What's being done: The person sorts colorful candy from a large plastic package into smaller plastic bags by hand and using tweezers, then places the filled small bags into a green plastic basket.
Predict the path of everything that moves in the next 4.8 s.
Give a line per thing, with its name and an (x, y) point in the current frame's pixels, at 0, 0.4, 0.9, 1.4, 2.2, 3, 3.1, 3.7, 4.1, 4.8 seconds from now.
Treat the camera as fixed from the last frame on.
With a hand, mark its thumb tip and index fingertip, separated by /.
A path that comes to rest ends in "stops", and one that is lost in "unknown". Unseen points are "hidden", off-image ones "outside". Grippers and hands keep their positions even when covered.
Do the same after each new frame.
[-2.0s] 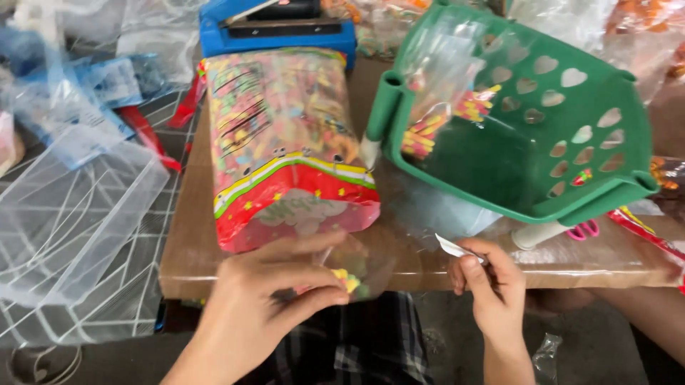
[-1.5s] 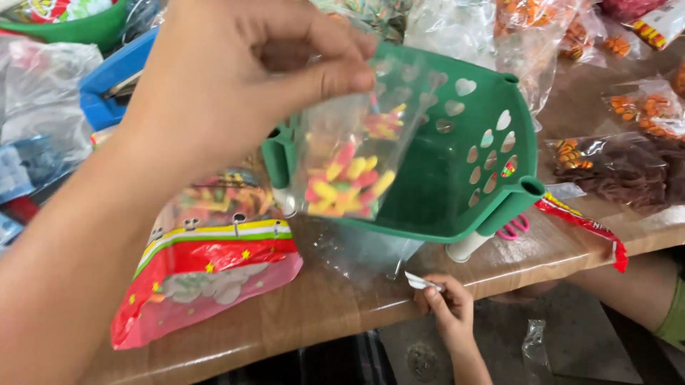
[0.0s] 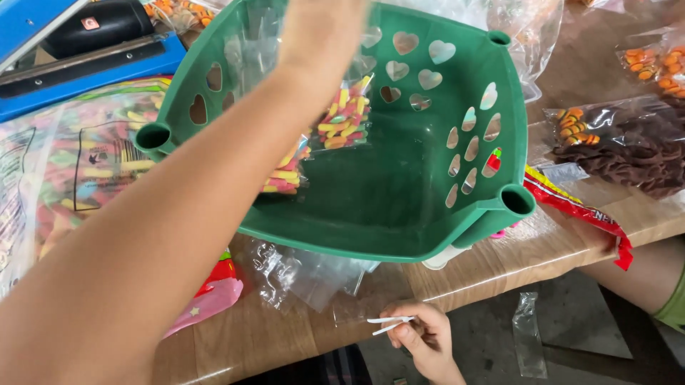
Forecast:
white plastic tweezers: (392, 323) (391, 320) (447, 304) outside outside hidden hidden hidden (184, 290) (156, 319)
small clear plastic bag: (342, 105) (342, 80) (342, 93) stops
small clear plastic bag: hidden hidden hidden (295, 310) outside outside outside outside outside outside
left hand: (296, 17)/(329, 32) (339, 141)/(353, 130) (355, 272)/(368, 268) (282, 338)/(277, 352) outside outside outside outside outside outside
right hand: (400, 324)/(387, 315) (399, 322)/(384, 313) (448, 317)/(434, 309) (299, 349)/(329, 360) outside (221, 285)/(202, 291) (220, 285)/(200, 286) (196, 292)/(196, 285) (204, 292)/(194, 280) (180, 325)/(156, 310)

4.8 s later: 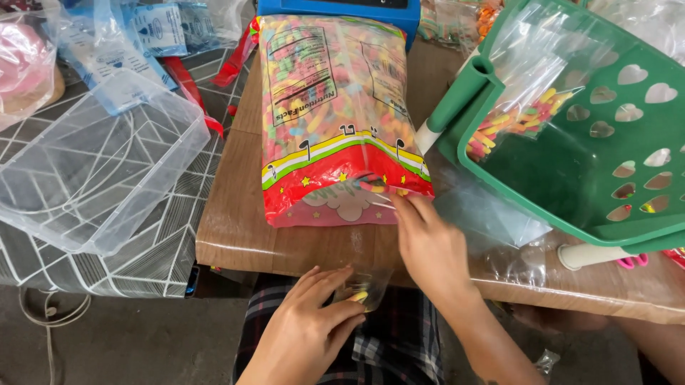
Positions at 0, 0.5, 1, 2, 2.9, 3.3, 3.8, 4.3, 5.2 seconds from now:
white plastic tweezers: (385, 200) (384, 214) hidden hidden (365, 277) (371, 253) (376, 227) (370, 216) (361, 199)
small clear plastic bag: (362, 289) (360, 284) (360, 289) (355, 292) (357, 293) (360, 295) (353, 286) (343, 290) (346, 288)
pink gummy worm: (371, 187) (366, 210) (360, 293) (354, 293) hidden hidden hidden hidden hidden
pink and blue gummy worm: hidden hidden hidden hidden (338, 274) (347, 292) hidden hidden hidden
left hand: (361, 314)/(358, 312) (355, 304)/(356, 298) (359, 312)/(361, 305) (354, 307)/(355, 299) (355, 300)/(354, 295) (356, 320)/(364, 311) (350, 305)/(353, 296) (340, 303)/(345, 295) (343, 298)/(346, 290)
right hand: (401, 212)/(392, 193) (404, 215)/(394, 211) (408, 211)/(387, 187) (392, 206)/(375, 186) (386, 277)/(371, 271) (387, 193)/(389, 187) (393, 232)/(384, 225) (328, 185)/(336, 196) (360, 197)/(355, 195)

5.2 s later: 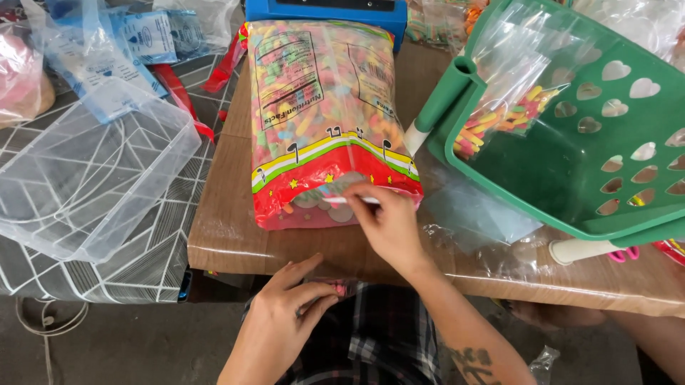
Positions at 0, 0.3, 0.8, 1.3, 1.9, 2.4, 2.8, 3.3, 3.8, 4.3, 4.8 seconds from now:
white plastic tweezers: (351, 200) (354, 264) (320, 221) (353, 269) (356, 267) (358, 266) (306, 211) (367, 261) (294, 203) (359, 248) (385, 208)
pink and blue gummy worm: (330, 199) (328, 252) hidden hidden hidden hidden hidden hidden hidden hidden hidden
red and green gummy worm: hidden (305, 218) (300, 219) (327, 273) hidden hidden hidden hidden hidden hidden hidden
orange-yellow gummy worm: hidden hidden hidden hidden hidden (293, 206) (295, 206) (322, 253) hidden hidden hidden
right hand: (350, 197)/(345, 196) (369, 266)/(363, 261) (335, 224)/(326, 223) (359, 270)/(353, 264) (301, 194)/(309, 191) (363, 269)/(356, 259) (312, 217)/(315, 200) (366, 271)/(360, 222) (290, 207)/(309, 221) (355, 253)/(358, 219) (405, 222)/(389, 212)

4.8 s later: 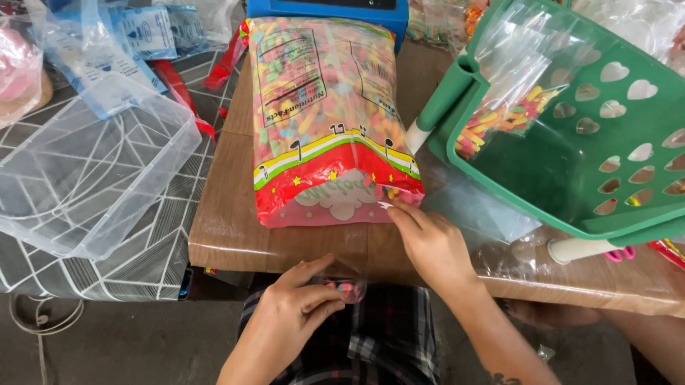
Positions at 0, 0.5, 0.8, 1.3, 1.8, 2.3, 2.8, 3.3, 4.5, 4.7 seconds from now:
white plastic tweezers: (387, 206) (386, 225) (385, 239) (439, 282) (597, 260) (624, 252) (621, 254) (620, 253) hidden hidden
small clear plastic bag: (345, 286) (344, 285) (348, 281) (387, 291) (494, 257) (563, 95) (548, 89) (525, 82) (542, 98) (542, 98)
pink and yellow gummy worm: hidden hidden (368, 234) (379, 283) hidden hidden hidden hidden hidden hidden
left hand: (341, 303)/(341, 301) (342, 303)/(345, 296) (343, 300)/(342, 297) (393, 316)/(398, 308) (573, 247)/(561, 253) (629, 55)/(627, 50) (544, 161)/(567, 162) (475, 128)/(530, 148) (487, 236)/(473, 242) (514, 297)/(531, 291)
right hand: (407, 221)/(392, 211) (387, 196)/(380, 195) (407, 242)/(401, 244) (463, 291)/(439, 257) (598, 268)/(583, 271) (625, 258)/(607, 261) (625, 261)/(600, 257) (621, 260)/(600, 259) unknown

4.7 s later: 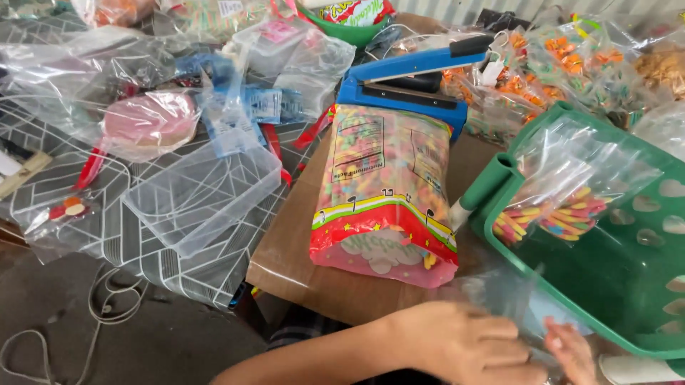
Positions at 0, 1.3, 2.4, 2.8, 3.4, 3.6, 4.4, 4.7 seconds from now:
white plastic tweezers: hidden (355, 345) outside outside (420, 275) (440, 253) (420, 256) (418, 261)
small clear plastic bag: (503, 299) (335, 315) (358, 344) (364, 346) (359, 376) (357, 370) (363, 344) (369, 333)
left hand: (522, 368)/(541, 368) (309, 332)/(318, 324) (334, 366)/(338, 361) (346, 370)/(350, 363) (350, 356)/(352, 356) (339, 353)/(352, 351) (347, 343)/(355, 332) (360, 345)/(358, 339)
right hand: (558, 339)/(555, 323) (371, 350)/(365, 325) outside outside (442, 292)/(434, 272) (466, 276)/(453, 267) (431, 272)/(432, 260) (420, 261)/(423, 256)

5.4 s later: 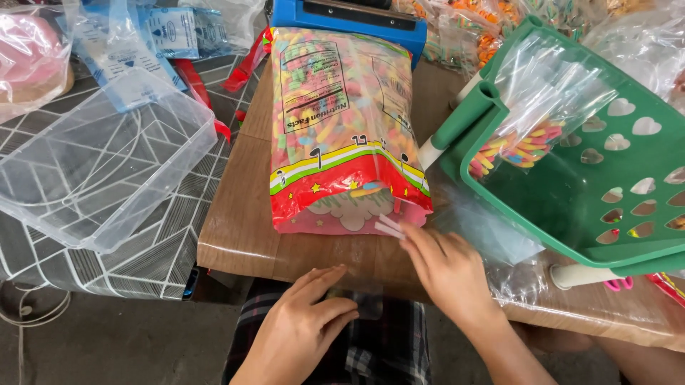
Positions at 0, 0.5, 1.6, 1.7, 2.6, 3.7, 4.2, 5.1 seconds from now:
white plastic tweezers: (391, 227) hidden (380, 272) (381, 237) (380, 220) (377, 196) (376, 221) (375, 274)
blue and orange gummy worm: (366, 189) hidden (331, 287) hidden hidden hidden hidden hidden
right hand: (403, 243)/(401, 229) (412, 204)/(406, 207) (393, 272)/(377, 258) (397, 248)/(385, 232) (393, 233)/(386, 217) (385, 211)/(383, 197) (394, 185)/(383, 179) (381, 275)/(369, 267)

